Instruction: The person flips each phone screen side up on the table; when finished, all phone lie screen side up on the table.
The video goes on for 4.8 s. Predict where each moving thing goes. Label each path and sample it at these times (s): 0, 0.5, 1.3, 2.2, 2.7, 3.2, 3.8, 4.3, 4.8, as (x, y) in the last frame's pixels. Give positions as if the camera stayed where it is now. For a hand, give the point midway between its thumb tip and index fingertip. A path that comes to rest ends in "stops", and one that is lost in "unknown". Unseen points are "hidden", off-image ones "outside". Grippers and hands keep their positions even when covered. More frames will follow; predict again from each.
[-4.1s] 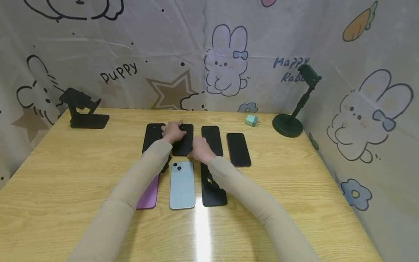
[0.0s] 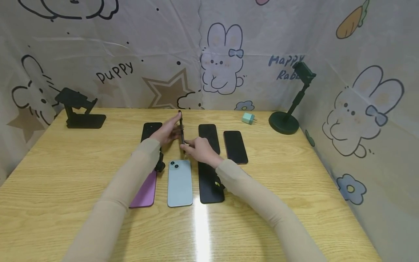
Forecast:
black smartphone: (181, 131) (183, 132) (182, 139) stops
left hand: (180, 115) (178, 115) (175, 125) (173, 124) (174, 124) (174, 126) stops
right hand: (182, 144) (187, 146) (191, 146) (191, 155) stops

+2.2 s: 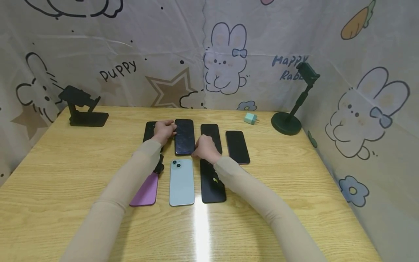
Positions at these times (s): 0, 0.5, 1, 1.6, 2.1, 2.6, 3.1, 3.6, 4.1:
left hand: (176, 123) (176, 124) (177, 126) (177, 126) (175, 127) (174, 127) (167, 123) (159, 122) (155, 125)
right hand: (194, 155) (194, 155) (194, 155) (194, 155) (194, 155) (194, 155) (183, 150) (164, 147) (162, 148)

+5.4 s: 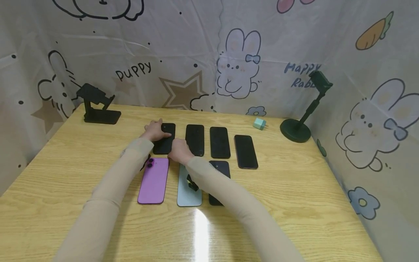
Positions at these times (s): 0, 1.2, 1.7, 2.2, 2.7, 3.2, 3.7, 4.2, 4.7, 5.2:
large black smartphone: (164, 138) (166, 138) (166, 136) (168, 135) (171, 132) (171, 130) (170, 132) stops
left hand: (167, 126) (161, 120) (162, 125) (165, 120) (172, 121) (174, 125) (171, 126) (169, 127) (165, 127) (164, 125)
right hand: (172, 150) (171, 152) (167, 152) (165, 151) (169, 150) (172, 139) (175, 139) (172, 146) (173, 149) (173, 152)

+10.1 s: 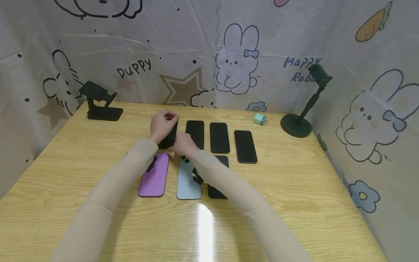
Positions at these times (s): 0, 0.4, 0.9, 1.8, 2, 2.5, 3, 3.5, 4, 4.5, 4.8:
left hand: (178, 117) (186, 122) (203, 141) (214, 157) (214, 158) (213, 161) (213, 162) stops
right hand: (173, 149) (189, 147) (214, 157) (227, 176) (226, 177) (224, 182) (224, 184) stops

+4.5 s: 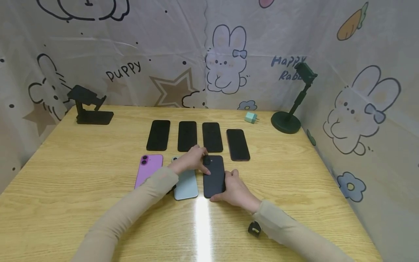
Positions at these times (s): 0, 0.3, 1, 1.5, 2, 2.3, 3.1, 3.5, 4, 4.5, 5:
left hand: (209, 163) (208, 164) (207, 165) (208, 161) (210, 160) (212, 158) (212, 157) (213, 156) (210, 150) (211, 151) (215, 150)

